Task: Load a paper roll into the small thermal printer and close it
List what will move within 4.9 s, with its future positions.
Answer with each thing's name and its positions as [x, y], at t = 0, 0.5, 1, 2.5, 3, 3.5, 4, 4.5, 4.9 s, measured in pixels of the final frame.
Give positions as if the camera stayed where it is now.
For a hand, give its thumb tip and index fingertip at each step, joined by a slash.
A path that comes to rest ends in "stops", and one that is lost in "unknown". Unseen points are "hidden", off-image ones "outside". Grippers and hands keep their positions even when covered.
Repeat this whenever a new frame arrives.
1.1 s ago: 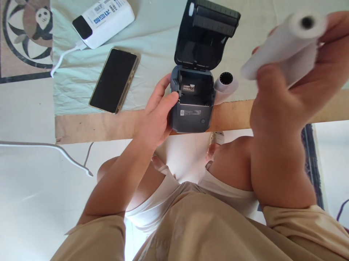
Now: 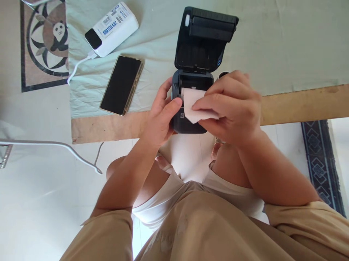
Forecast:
small black thermal printer: [193, 94] [198, 95] [198, 101] [195, 104] [194, 105] [192, 102] [195, 102] [195, 102] [192, 100]
white paper roll with narrow core: [195, 99] [199, 101] hidden hidden hidden hidden hidden [199, 105] [205, 106]
left hand: [177, 92]/[178, 79] [196, 113]/[184, 77] [196, 117]/[187, 77] [190, 104]/[188, 92] [187, 104]/[187, 92] [170, 90]/[183, 90] unknown
right hand: [202, 105]/[195, 110] [233, 77]/[238, 34] [215, 91]/[216, 84] [198, 115]/[199, 82] [197, 110]/[196, 84] [209, 106]/[201, 87] [211, 105]/[218, 90] [202, 104]/[196, 97] [202, 117]/[203, 94]

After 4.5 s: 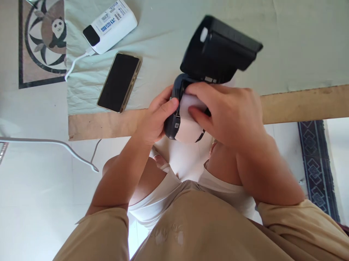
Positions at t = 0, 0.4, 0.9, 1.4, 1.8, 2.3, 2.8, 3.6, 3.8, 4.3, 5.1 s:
small black thermal printer: [190, 100] [187, 98] [183, 93] [184, 92] [185, 91] [186, 93] [186, 94] [186, 94] [187, 95] [188, 95] [187, 100]
thin paper roll with wide black core: hidden hidden [218, 82] [218, 82] [218, 82] [225, 74] [248, 66] [188, 95] [185, 102] [191, 106] hidden
white paper roll with narrow core: [194, 104] [199, 104] [317, 41] [303, 40] [275, 59] stops
left hand: [174, 92]/[186, 94] [177, 94]/[189, 93] [161, 84]/[178, 90] [158, 83]/[181, 85] [158, 81]/[181, 84] [164, 82]/[182, 88] [166, 87]/[181, 88] [173, 86]/[182, 91] [174, 93]/[179, 83] [188, 109]/[179, 78] [182, 101]/[180, 89]
right hand: [197, 102]/[191, 95] [197, 115]/[198, 92] [282, 46]/[255, 28] [267, 66]/[283, 43] [265, 74]/[287, 27] [214, 85]/[224, 55] [247, 61]/[250, 47] [202, 100]/[196, 102] [191, 113]/[189, 118] [230, 75]/[250, 16] [189, 103]/[191, 75]

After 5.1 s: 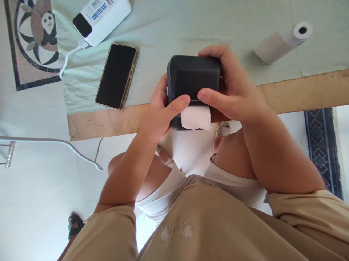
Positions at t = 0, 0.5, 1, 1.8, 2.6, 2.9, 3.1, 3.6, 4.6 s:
small black thermal printer: [193, 91] [192, 91] [192, 91] [192, 91] [195, 92] [198, 85] [198, 85] [201, 92] [187, 83]
thin paper roll with wide black core: hidden hidden hidden hidden hidden [200, 86] [202, 87] [203, 95] hidden
left hand: [188, 92]/[184, 79] [188, 90]/[185, 78] [189, 90]/[185, 78] [164, 74]/[183, 77] [168, 73]/[187, 77] [176, 71]/[188, 74] [181, 73]/[189, 81] [191, 87]/[198, 76] [163, 76]/[179, 82]
right hand: [196, 94]/[197, 61] [195, 96]/[197, 60] [195, 96]/[197, 59] [197, 112]/[196, 52] [197, 108]/[199, 67] [226, 64]/[231, 68] [255, 35]/[263, 62] [200, 101]/[200, 91] unknown

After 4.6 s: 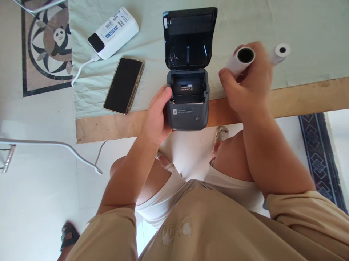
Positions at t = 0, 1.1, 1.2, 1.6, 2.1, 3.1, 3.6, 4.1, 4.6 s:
small black thermal printer: [188, 92] [192, 91] [192, 90] [193, 90] [194, 91] [194, 95] [194, 100] [193, 96] [189, 96]
white paper roll with narrow core: [278, 54] [277, 55] [286, 46] [273, 52] [199, 81] [198, 102] hidden hidden hidden
left hand: [167, 86]/[180, 91] [177, 82]/[185, 85] [177, 83]/[185, 85] [178, 82]/[186, 87] [182, 85]/[186, 82] [195, 115]/[183, 77] [190, 107]/[185, 84] [176, 87]/[187, 79] [166, 83]/[181, 91]

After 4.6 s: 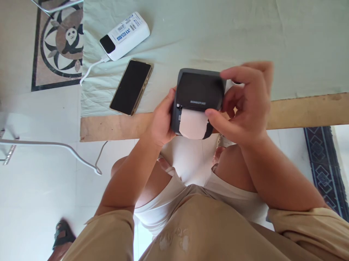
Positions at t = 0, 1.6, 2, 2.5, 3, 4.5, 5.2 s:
small black thermal printer: [197, 102] [198, 95] [199, 94] [197, 96] [201, 96] [200, 96] [199, 103]
thin paper roll with wide black core: [236, 83] [236, 83] [236, 83] [231, 80] [257, 72] [202, 103] hidden
white paper roll with narrow core: hidden [295, 69] [283, 75] stops
left hand: [175, 87]/[189, 96] [175, 85]/[193, 91] [177, 82]/[194, 88] [177, 86]/[193, 91] [187, 91]/[194, 87] [201, 110]/[191, 84] [191, 99]/[191, 89]
right hand: [210, 109]/[220, 79] [268, 79]/[280, 63] [276, 82]/[293, 51] [222, 91]/[228, 61] [248, 86]/[264, 42] [237, 91]/[256, 53] [204, 112]/[208, 74]

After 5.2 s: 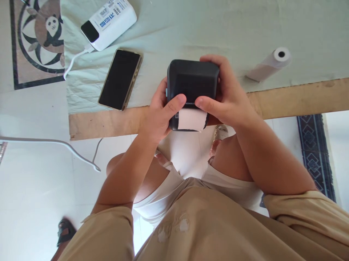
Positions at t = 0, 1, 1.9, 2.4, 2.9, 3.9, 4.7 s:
small black thermal printer: [191, 94] [192, 93] [201, 94] [197, 90] [187, 87] [189, 86] [191, 87]
thin paper roll with wide black core: hidden hidden [202, 97] [244, 72] [238, 63] [226, 72] [226, 72]
white paper roll with narrow core: [272, 63] [272, 63] [272, 63] [272, 63] [272, 63] [275, 64] [284, 35]
left hand: [182, 89]/[183, 79] [168, 76]/[183, 81] [188, 89]/[197, 79] [182, 83]/[190, 79] [166, 81]/[181, 83] [167, 81]/[181, 84] [173, 80]/[184, 83]
right hand: [196, 103]/[199, 62] [201, 94]/[205, 58] [207, 102]/[202, 88] [247, 68]/[218, 63] [218, 72]/[228, 64] [258, 70]/[270, 49] [254, 69]/outside

